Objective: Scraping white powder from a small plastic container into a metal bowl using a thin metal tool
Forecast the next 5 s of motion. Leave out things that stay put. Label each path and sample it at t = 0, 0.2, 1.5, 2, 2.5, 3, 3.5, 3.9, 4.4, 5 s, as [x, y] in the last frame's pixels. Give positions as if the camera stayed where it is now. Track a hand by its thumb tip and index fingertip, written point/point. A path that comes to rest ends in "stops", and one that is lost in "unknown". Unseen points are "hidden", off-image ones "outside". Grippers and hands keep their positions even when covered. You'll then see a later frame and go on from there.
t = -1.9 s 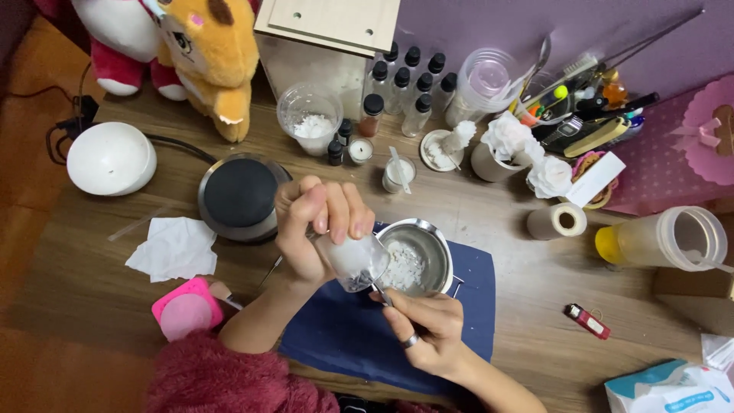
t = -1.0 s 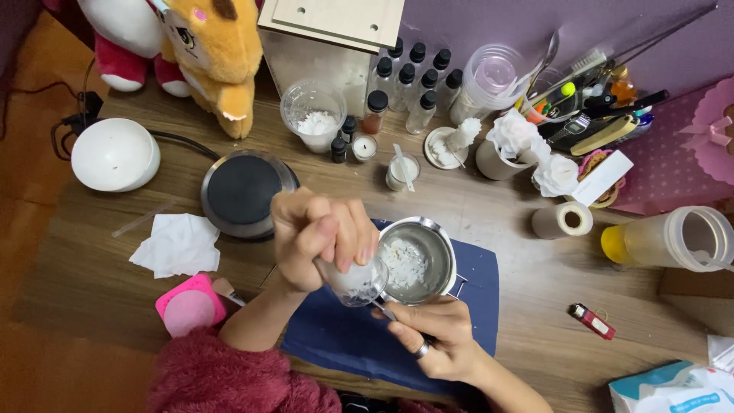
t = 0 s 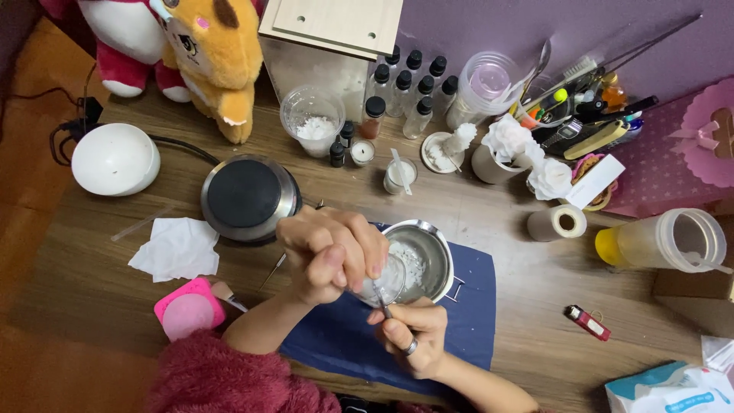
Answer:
small clear container with white contents: [376, 279] [380, 278] [398, 233] [397, 243] [396, 249] [395, 243] [393, 232] [366, 214] [408, 249] [407, 266]
thin metal tool: [385, 310] [386, 311] [392, 278] [392, 286] [394, 292] [395, 290] [391, 283] [443, 281] [477, 277] [494, 283]
left hand: [354, 242]/[335, 280] [350, 236]/[332, 274] [365, 198]/[405, 189] [391, 202]/[400, 210] [385, 204]/[401, 212] [378, 198]/[396, 205] [373, 178]/[398, 193] [365, 176]/[369, 176] [459, 263]/[459, 247] [451, 270]/[457, 272]
right hand: [391, 324]/[371, 323] [391, 324]/[371, 326] [397, 290]/[376, 285] [397, 294]/[376, 299] [403, 300]/[379, 309] [404, 294]/[377, 306] [398, 297]/[378, 308] [445, 297]/[427, 296] [490, 283]/[480, 275] [504, 295]/[493, 272]

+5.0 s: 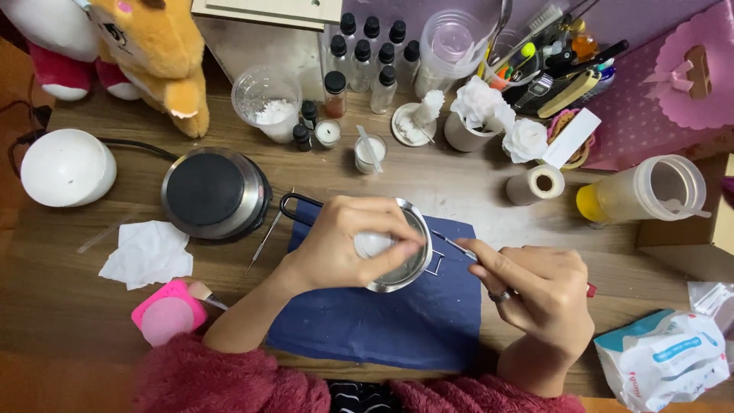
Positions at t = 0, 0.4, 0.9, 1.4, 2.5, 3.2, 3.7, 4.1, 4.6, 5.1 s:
small clear container with white contents: [373, 244] [354, 190] [344, 216] [333, 233] [333, 242] [335, 237] [342, 233] [333, 220] [364, 231] [354, 254]
thin metal tool: [466, 252] [410, 262] [379, 273] [375, 283] [365, 284] [364, 273] [364, 272] [377, 269] [427, 249] [426, 266]
left hand: [418, 244]/[425, 245] [321, 155]/[355, 148] [327, 179]/[347, 153] [312, 197]/[336, 177] [308, 214]/[325, 216] [304, 215]/[314, 212] [317, 209]/[310, 187] [298, 198]/[302, 185] [407, 233]/[413, 207] [398, 250]/[408, 248]
right hand: [477, 264]/[463, 241] [426, 274]/[416, 249] [397, 289]/[385, 263] [389, 297]/[374, 269] [374, 291]/[366, 270] [370, 283]/[360, 263] [370, 285]/[350, 281] [381, 281]/[360, 279] [431, 263]/[420, 254] [429, 271]/[424, 263]

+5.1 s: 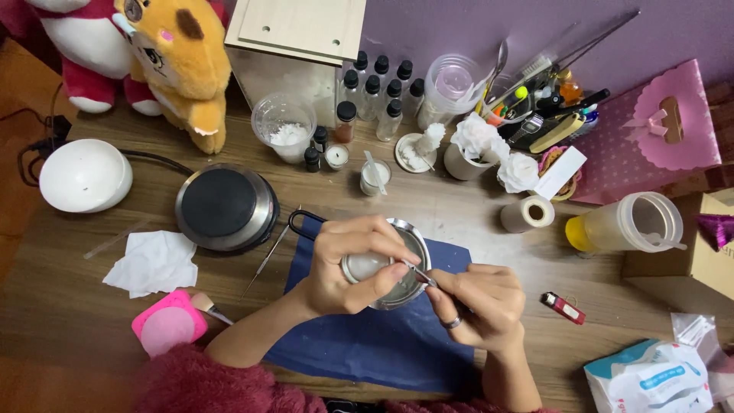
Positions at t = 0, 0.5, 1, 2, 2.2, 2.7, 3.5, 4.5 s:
small clear container with white contents: [366, 265] [369, 268] [380, 272] [345, 248] [359, 249] [358, 257] [346, 272] [344, 284]
thin metal tool: [429, 281] [444, 288] [483, 295] [396, 292] [411, 286] [406, 289] [390, 307] [374, 312]
left hand: [407, 263]/[416, 262] [411, 263]/[420, 266] [407, 269]/[411, 275] [331, 202]/[338, 204] [337, 206]/[359, 202] [354, 234]/[360, 188] [349, 243]/[349, 244] [341, 264]/[350, 269]
right hand: [433, 286]/[427, 278] [447, 294]/[447, 284] [492, 305]/[483, 287] [407, 296]/[400, 278] [423, 285]/[415, 270] [418, 301]/[404, 281] [400, 318]/[385, 301] [382, 317]/[364, 323]

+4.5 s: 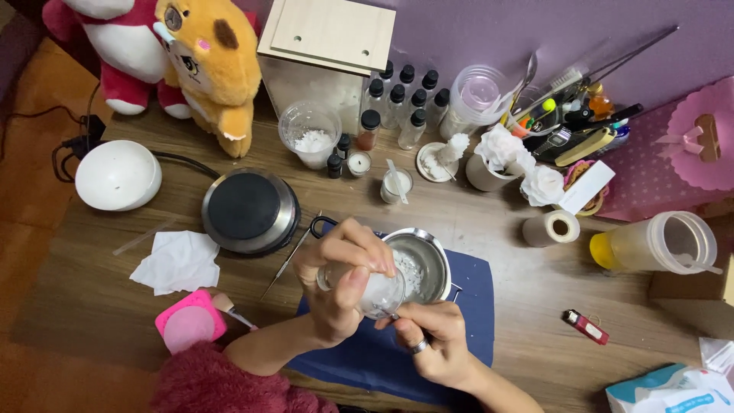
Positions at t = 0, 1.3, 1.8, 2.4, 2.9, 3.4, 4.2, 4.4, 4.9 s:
small clear container with white contents: [367, 288] [380, 276] [366, 265] [407, 278] [400, 278] [401, 278] [409, 271] [406, 270] [400, 269]
thin metal tool: [392, 317] [385, 303] [392, 308] [481, 292] [468, 286] [470, 285] [490, 281] [476, 281] [468, 281]
left hand: [364, 268]/[373, 274] [378, 254]/[379, 262] [335, 237]/[341, 245] [454, 291]/[456, 270] [439, 277]/[450, 268] [440, 276]/[453, 266] [448, 266]/[453, 263] [445, 266]/[451, 264] [444, 269]/[448, 268]
right hand: [400, 323]/[381, 327] [394, 314]/[382, 335] [399, 316]/[386, 336] [494, 296]/[480, 288] [478, 290]/[472, 278] [483, 289]/[476, 276] [498, 281]/[497, 270] [480, 283]/[481, 268] [483, 284]/[474, 270]

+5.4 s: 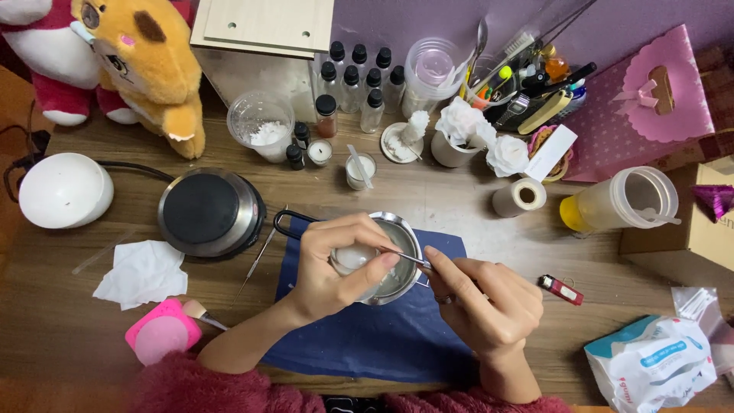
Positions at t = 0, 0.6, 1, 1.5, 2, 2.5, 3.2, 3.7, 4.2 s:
small clear container with white contents: [354, 258] [363, 263] [340, 258] [315, 251] [306, 270] [311, 282] [321, 285] [327, 274] [329, 269]
thin metal tool: [423, 264] [443, 261] [436, 269] [376, 296] [370, 289] [367, 301] [368, 299] [368, 290] [366, 282]
left hand: [399, 254]/[394, 256] [410, 268]/[393, 279] [367, 245]/[375, 255] [303, 206]/[312, 225] [289, 233]/[307, 241] [305, 255]/[314, 268] [321, 248]/[332, 268] [339, 232]/[348, 261] [341, 221]/[346, 250]
right hand: [439, 261]/[430, 252] [453, 265]/[450, 248] [445, 272]/[442, 252] [388, 307]/[383, 296] [378, 294]/[371, 275] [379, 302]/[373, 288] [375, 302]/[379, 284] [381, 294]/[380, 278] [379, 288]/[377, 271]

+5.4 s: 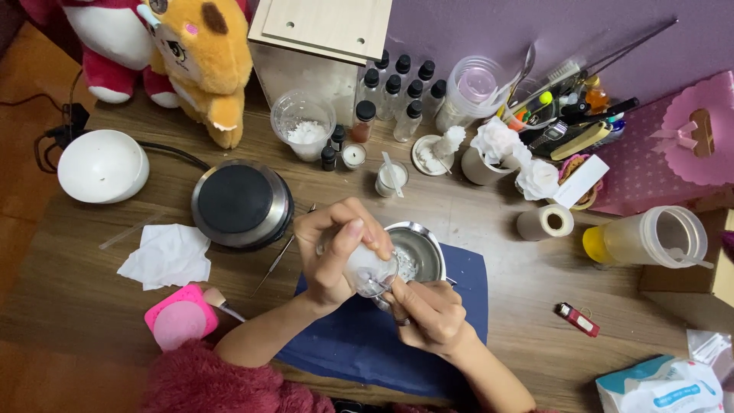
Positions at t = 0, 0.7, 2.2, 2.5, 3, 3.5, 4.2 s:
small clear container with white contents: [365, 266] [363, 265] [357, 264] [368, 272] [372, 281] [352, 253] [358, 277]
thin metal tool: [388, 288] [379, 292] [427, 286] [422, 276] [424, 282] [458, 270] [403, 302]
left hand: [362, 223]/[369, 248] [353, 229]/[361, 250] [324, 235]/[338, 248] [348, 251]/[359, 262] [356, 262]/[366, 275] [324, 207]/[333, 225] [332, 239]/[343, 259]
right hand: [395, 295]/[389, 278] [386, 301]/[370, 303] [391, 312]/[391, 290] [402, 302]/[387, 290] [409, 285]/[405, 291] [440, 292]/[437, 262] [413, 312]/[389, 314]

